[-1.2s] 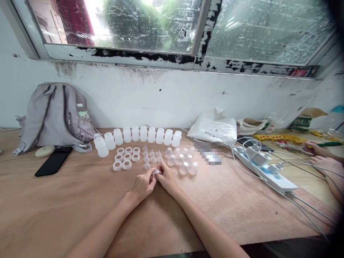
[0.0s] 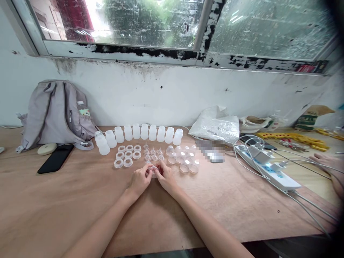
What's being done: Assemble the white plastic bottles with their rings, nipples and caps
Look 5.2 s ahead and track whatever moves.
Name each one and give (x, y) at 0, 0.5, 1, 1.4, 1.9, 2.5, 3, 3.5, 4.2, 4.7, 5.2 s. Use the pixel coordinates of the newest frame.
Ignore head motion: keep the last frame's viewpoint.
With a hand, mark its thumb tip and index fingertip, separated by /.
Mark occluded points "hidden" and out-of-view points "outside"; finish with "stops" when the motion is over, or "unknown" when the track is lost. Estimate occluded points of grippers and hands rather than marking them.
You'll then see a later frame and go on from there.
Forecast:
white plastic bottle: (111, 139) (111, 139) (111, 139) (111, 139) (111, 139) (111, 139) (111, 137) (119, 140) (152, 171) stops
white screw ring: (153, 170) (154, 170) (147, 166) (146, 166) (147, 168) (154, 161) (153, 161) (155, 160) (158, 159) (160, 159) hidden
clear silicone nipple: (153, 172) (154, 171) (152, 166) (151, 167) (152, 169) (158, 162) (158, 162) (159, 162) (163, 160) (164, 160) hidden
left hand: (151, 171)/(154, 167) (152, 174)/(154, 167) (147, 166)/(149, 164) (145, 161)/(151, 163) (147, 162)/(152, 164) (133, 146)/(126, 140) (117, 138)/(113, 134) (121, 142)/(119, 139) (148, 170)/(148, 167) (150, 171)/(147, 161) (155, 179)/(153, 165)
right hand: (156, 169)/(156, 171) (158, 174)/(155, 169) (159, 165)/(156, 163) (156, 168)/(155, 169) (155, 169)/(154, 170) (161, 164)/(160, 166) (161, 164)/(160, 166) (163, 163)/(162, 165) (166, 161)/(164, 161) (168, 161)/(166, 160) unknown

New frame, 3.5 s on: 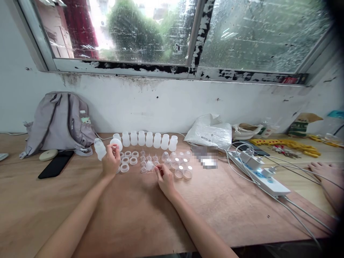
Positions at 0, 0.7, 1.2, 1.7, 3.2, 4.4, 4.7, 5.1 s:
white plastic bottle: (116, 146) (145, 175) (146, 174) (147, 177) (140, 174) (140, 176) (141, 177) (139, 179)
white screw ring: (149, 166) (153, 164) (154, 165) hidden (151, 171) (151, 173) (151, 174) (149, 170)
left hand: (118, 148)/(117, 146) (143, 175)/(143, 172) (144, 176)/(142, 167) (149, 184)/(147, 170) (143, 179)/(142, 168) (143, 181)/(143, 168) (145, 184)/(144, 170) (143, 175)/(146, 176)

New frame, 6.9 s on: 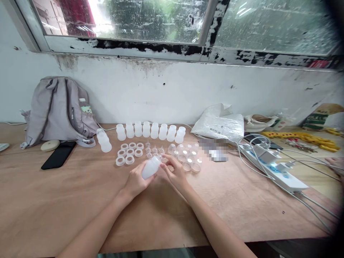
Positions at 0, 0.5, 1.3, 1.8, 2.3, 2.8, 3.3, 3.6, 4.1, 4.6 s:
white plastic bottle: (150, 169) (146, 166) (147, 167) (148, 169) (150, 169) (150, 173) (150, 171) (153, 161) (146, 167) (146, 167)
white screw ring: (156, 161) (152, 159) (153, 162) (156, 165) (158, 164) (159, 169) (159, 166) (156, 153) (146, 157) (144, 156)
clear silicone nipple: (160, 158) (156, 156) (157, 159) (161, 163) (162, 163) (163, 168) (162, 164) (158, 150) (146, 153) (143, 151)
clear dome cap: (172, 159) (172, 160) (176, 157) (164, 162) (163, 163) (163, 168) (162, 164) (158, 150) (146, 153) (144, 151)
left hand: (154, 174)/(151, 162) (149, 171)/(145, 158) (149, 172)/(147, 158) (152, 175)/(149, 161) (153, 176)/(151, 161) (154, 179)/(153, 164) (154, 177)/(151, 162) (153, 170)/(151, 157) (154, 177)/(142, 159) (147, 153)/(145, 147)
right hand: (164, 163)/(162, 155) (173, 157)/(174, 149) (179, 153)/(178, 149) (169, 158)/(168, 155) (168, 160)/(166, 157) (166, 163)/(166, 163) (166, 161)/(163, 158) (168, 157)/(161, 153) (171, 156)/(168, 154) (171, 157)/(170, 155)

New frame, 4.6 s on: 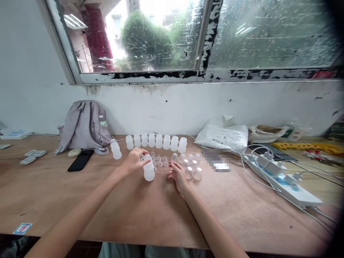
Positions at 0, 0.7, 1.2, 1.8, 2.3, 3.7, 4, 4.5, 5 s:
white plastic bottle: (149, 171) (124, 146) stops
white screw ring: (147, 161) (123, 140) stops
clear silicone nipple: (147, 157) (122, 137) stops
clear dome cap: (147, 157) (122, 137) stops
white screw ring: (136, 167) (136, 167) (136, 167) (136, 167) (136, 166) (153, 171) (156, 170) stops
left hand: (150, 159)/(148, 154) (127, 136)/(121, 136) (126, 137)/(120, 137) (141, 158)/(141, 155) (140, 168)/(139, 165) (153, 166)/(154, 168) (154, 161)/(156, 164) (157, 167)/(157, 168) (156, 167)/(158, 167)
right hand: (171, 164)/(171, 163) (169, 165)/(169, 164) (169, 165)/(169, 165) (160, 170)/(160, 174) (156, 169)/(155, 169) (159, 172)/(154, 167) (159, 167)/(157, 163) (158, 169)/(159, 168) (158, 167)/(159, 167)

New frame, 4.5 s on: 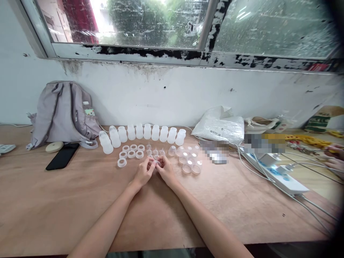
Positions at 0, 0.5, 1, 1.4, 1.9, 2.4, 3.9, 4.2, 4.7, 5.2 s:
white screw ring: (153, 164) (154, 165) (153, 165) (153, 162) (153, 162) (153, 161) (155, 163) (152, 163) (148, 161) (145, 164)
clear silicone nipple: (155, 163) (155, 167) (154, 166) (153, 163) (153, 164) (153, 163) (155, 166) (153, 164) (151, 163) (148, 166)
left hand: (155, 163)/(155, 163) (154, 162)/(156, 162) (152, 162)/(153, 162) (152, 165)/(154, 160) (151, 166)/(153, 160) (152, 164)/(153, 160) (154, 170)/(155, 163) (150, 164)/(153, 160) (147, 157)/(151, 158) unknown
right hand: (157, 164)/(157, 163) (157, 162)/(156, 162) (154, 161)/(154, 162) (155, 161)/(154, 161) (156, 163)/(154, 162) (154, 164)/(154, 161) (157, 164)/(158, 164) (155, 163)/(156, 162) (153, 163)/(152, 164) (150, 167)/(150, 172)

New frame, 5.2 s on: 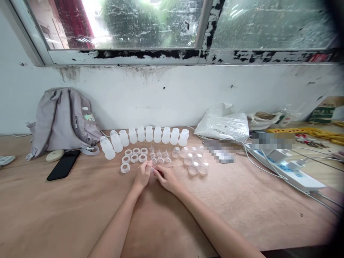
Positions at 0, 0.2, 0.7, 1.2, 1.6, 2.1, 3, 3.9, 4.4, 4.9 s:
white plastic bottle: (124, 138) (124, 138) (124, 138) (124, 136) (131, 137) (147, 165) (145, 165) (148, 168) (152, 174) (150, 180)
white screw ring: (149, 168) (148, 168) (147, 165) (156, 158) (156, 158) (156, 159) (154, 164) (157, 167) stops
clear silicone nipple: (152, 171) (151, 171) (151, 167) (160, 160) (161, 160) (161, 161) (159, 165) (161, 167) (163, 163) (161, 163)
right hand: (154, 171)/(155, 177) (153, 174)/(155, 181) (155, 168)/(153, 173) (162, 160)/(160, 165) (163, 160)/(160, 164) (163, 161)/(161, 163) (163, 166)/(161, 167) (163, 163)/(167, 172) (161, 166)/(157, 161) (160, 167)/(155, 160)

